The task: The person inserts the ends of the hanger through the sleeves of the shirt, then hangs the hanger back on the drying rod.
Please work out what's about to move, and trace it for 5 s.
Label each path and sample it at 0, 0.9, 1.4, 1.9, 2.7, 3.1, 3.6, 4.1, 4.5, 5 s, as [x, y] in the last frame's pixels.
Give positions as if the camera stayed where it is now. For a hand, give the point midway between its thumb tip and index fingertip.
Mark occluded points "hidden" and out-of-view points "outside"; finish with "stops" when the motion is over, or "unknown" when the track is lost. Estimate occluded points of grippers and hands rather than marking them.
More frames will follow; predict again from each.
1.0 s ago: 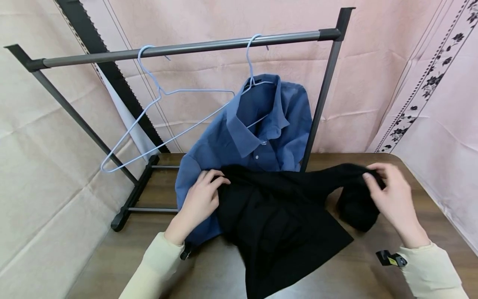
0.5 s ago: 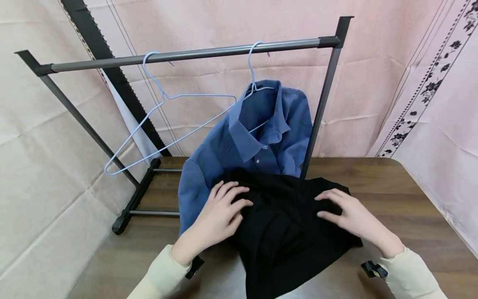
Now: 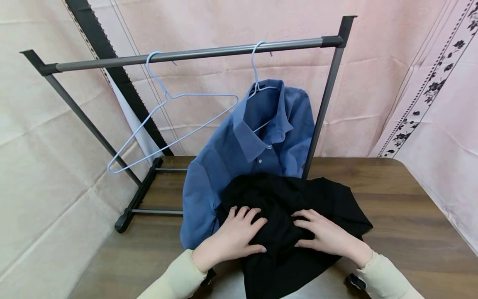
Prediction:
black shirt: [288, 228] [283, 220] [283, 208] [293, 225] [277, 234] [280, 234] [280, 234] [279, 235] [279, 234] [279, 224]
left hand: [263, 234] [226, 187] [185, 154] [226, 192] [235, 209] [242, 202] [253, 226] [254, 237] [244, 212] [238, 176]
right hand: [291, 237] [321, 202] [385, 170] [368, 167] [304, 181] [314, 172] [299, 199] [291, 211] [299, 203] [305, 179]

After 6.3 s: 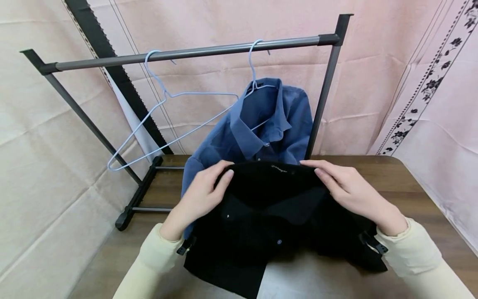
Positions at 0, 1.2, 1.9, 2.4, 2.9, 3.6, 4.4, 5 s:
left hand: [234, 170] [243, 196] [230, 191] [233, 192] [240, 191] [243, 192] [188, 152] [142, 120]
right hand: [307, 168] [292, 186] [303, 191] [302, 189] [296, 185] [299, 182] stops

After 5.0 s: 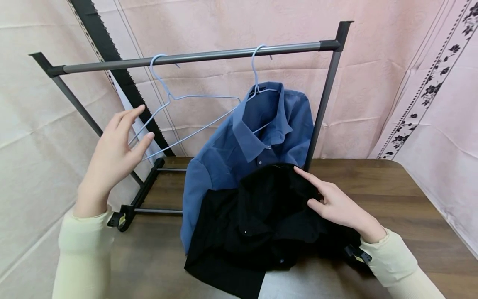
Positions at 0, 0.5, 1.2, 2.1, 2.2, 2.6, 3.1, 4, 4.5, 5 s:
light blue wire hanger: [175, 118] [176, 118] [186, 114] [189, 108] [188, 104] [174, 100] [162, 118] [183, 145] [215, 174] [231, 184]
left hand: [147, 121] [150, 118] [167, 137] [177, 142] [176, 141] [166, 141] [155, 156] [157, 182] [168, 204] [178, 210]

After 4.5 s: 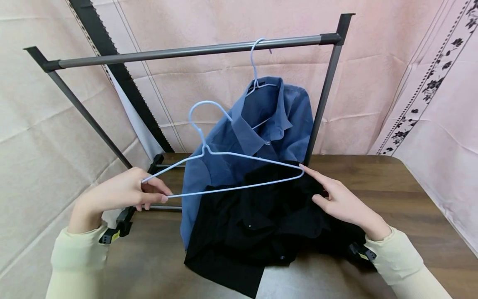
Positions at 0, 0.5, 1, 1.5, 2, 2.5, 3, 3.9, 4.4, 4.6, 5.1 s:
black shirt: [273, 225] [274, 224] [274, 222] [276, 219] [278, 217] [281, 218] stops
light blue wire hanger: [214, 170] [230, 180] [252, 183] [270, 177] [273, 174] [273, 174] [271, 175] [279, 182] [278, 182] [278, 182] [288, 189]
left hand: [166, 200] [177, 207] [198, 209] [222, 207] [234, 207] [234, 209] [233, 210] [244, 216] [243, 216] [243, 216] [247, 218]
right hand: [306, 181] [306, 177] [302, 175] [294, 173] [284, 172] [336, 152] [341, 162] [303, 155] [358, 163] [366, 163] [341, 172]

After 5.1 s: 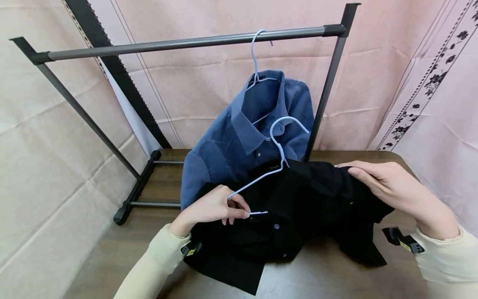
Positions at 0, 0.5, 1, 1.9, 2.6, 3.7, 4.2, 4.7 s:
light blue wire hanger: [289, 186] [303, 191] [309, 193] [314, 190] [317, 187] [325, 187] [326, 186] [330, 183]
left hand: [247, 216] [254, 216] [257, 216] [260, 211] [236, 185] [241, 182] [256, 190] [244, 187]
right hand: [343, 169] [317, 164] [304, 170] [302, 167] [309, 161] [318, 160] [320, 157] [328, 153]

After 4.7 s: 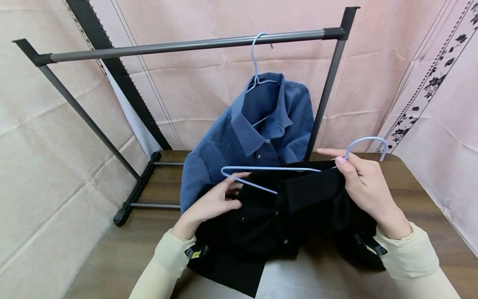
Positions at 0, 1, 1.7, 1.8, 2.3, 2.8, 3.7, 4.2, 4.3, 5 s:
light blue wire hanger: [329, 184] [330, 189] [320, 191] [318, 191] [321, 185] [327, 186] [328, 187] [322, 189] [318, 190] [303, 194]
left hand: [244, 188] [223, 181] [220, 173] [221, 174] [264, 201] [235, 184] [247, 186] [258, 186] [262, 187] [259, 190]
right hand: [327, 155] [325, 159] [325, 181] [323, 182] [314, 162] [321, 161] [318, 162] [311, 163] [307, 165] [302, 167]

